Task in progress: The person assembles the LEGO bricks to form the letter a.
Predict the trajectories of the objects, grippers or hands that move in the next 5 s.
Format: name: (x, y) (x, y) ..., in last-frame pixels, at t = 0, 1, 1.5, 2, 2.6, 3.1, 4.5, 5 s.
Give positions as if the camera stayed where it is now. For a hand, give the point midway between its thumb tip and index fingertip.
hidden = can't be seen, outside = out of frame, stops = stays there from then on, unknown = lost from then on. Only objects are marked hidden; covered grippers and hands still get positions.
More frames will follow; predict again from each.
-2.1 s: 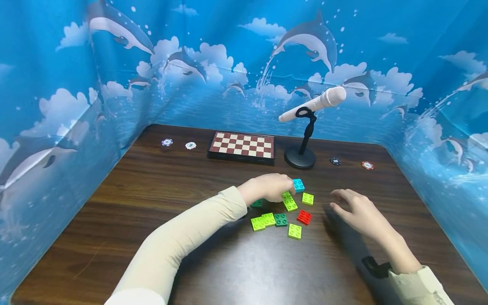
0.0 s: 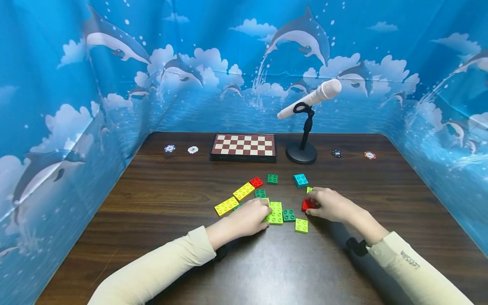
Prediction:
long lime green brick: (275, 213) (273, 233) (273, 229) (273, 229) (273, 225) stops
red square brick: (308, 206) (285, 228) (282, 227) (281, 228) (282, 223) (284, 223) stops
left hand: (264, 221) (262, 237) (263, 233) (263, 234) (264, 230) (264, 200) (260, 208) (256, 202)
right hand: (301, 209) (277, 232) (274, 230) (274, 232) (275, 227) (277, 227) (281, 225) (280, 225)

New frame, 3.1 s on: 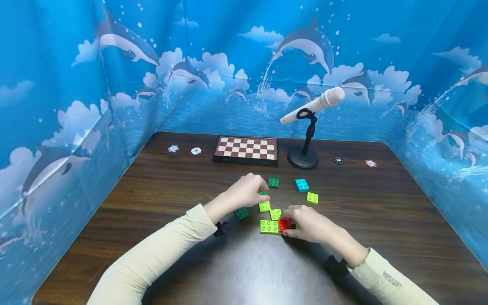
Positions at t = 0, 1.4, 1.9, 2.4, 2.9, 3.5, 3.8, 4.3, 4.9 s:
lime green square brick: (265, 206) (268, 206) (262, 201) (263, 219) stops
left hand: (265, 202) (261, 210) (257, 204) (264, 221) (265, 223) (265, 225) (263, 227) stops
right hand: (277, 230) (282, 227) (281, 228) (280, 227) (280, 227) (280, 227) (280, 227) (281, 212) (262, 183)

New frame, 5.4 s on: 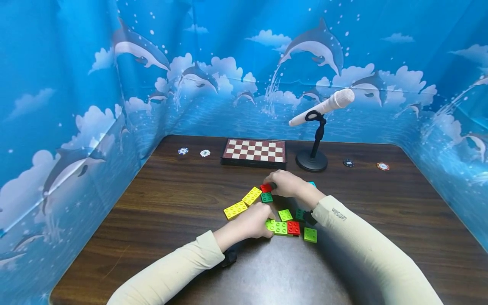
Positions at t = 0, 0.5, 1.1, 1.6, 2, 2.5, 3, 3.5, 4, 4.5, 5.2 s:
red square brick: (266, 188) (279, 189) (295, 220) (293, 224) stops
right hand: (262, 188) (275, 191) (291, 222) (289, 227) stops

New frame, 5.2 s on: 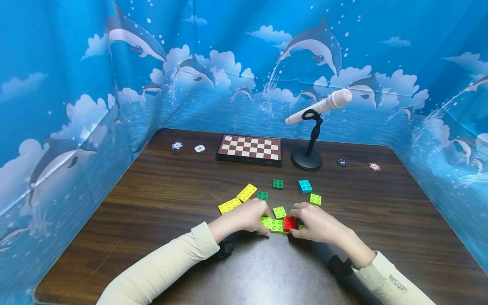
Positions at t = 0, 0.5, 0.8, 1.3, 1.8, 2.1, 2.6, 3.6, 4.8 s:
dark green square brick: hidden (295, 212) (294, 211) (293, 205) (271, 220) (269, 221) stops
right hand: (284, 227) (288, 213) (291, 215) (287, 209) (268, 223) (264, 224) (261, 223) (264, 223) (276, 214)

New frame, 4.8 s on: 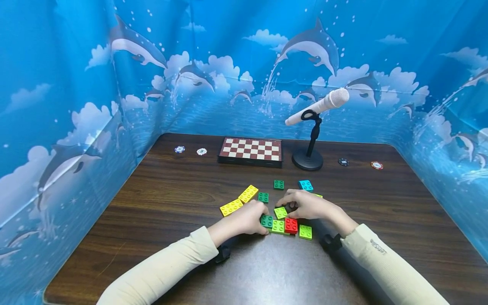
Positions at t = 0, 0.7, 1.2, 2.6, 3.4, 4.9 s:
lime green square brick: (281, 213) (294, 206) (293, 221) stops
lime green square brick: (306, 231) (306, 231) (306, 231) (306, 231) (305, 230) (307, 216)
right hand: (276, 214) (287, 209) (286, 223) (286, 226) (297, 231) (301, 219)

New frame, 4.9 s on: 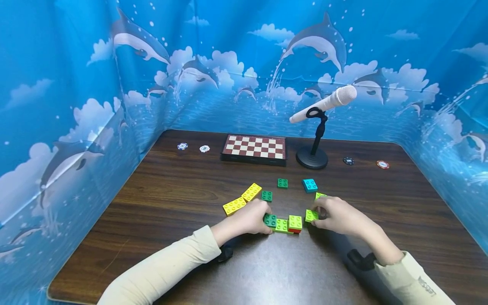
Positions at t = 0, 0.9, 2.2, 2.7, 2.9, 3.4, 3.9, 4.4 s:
lime green square brick: (312, 216) (272, 218) stops
lime green square brick: (319, 196) (319, 196) (319, 196) (321, 200) (321, 198) (318, 204) (302, 218) (297, 221)
right hand: (306, 218) (266, 221) (269, 219) (319, 195) (316, 199) (312, 207) (296, 220) (291, 223)

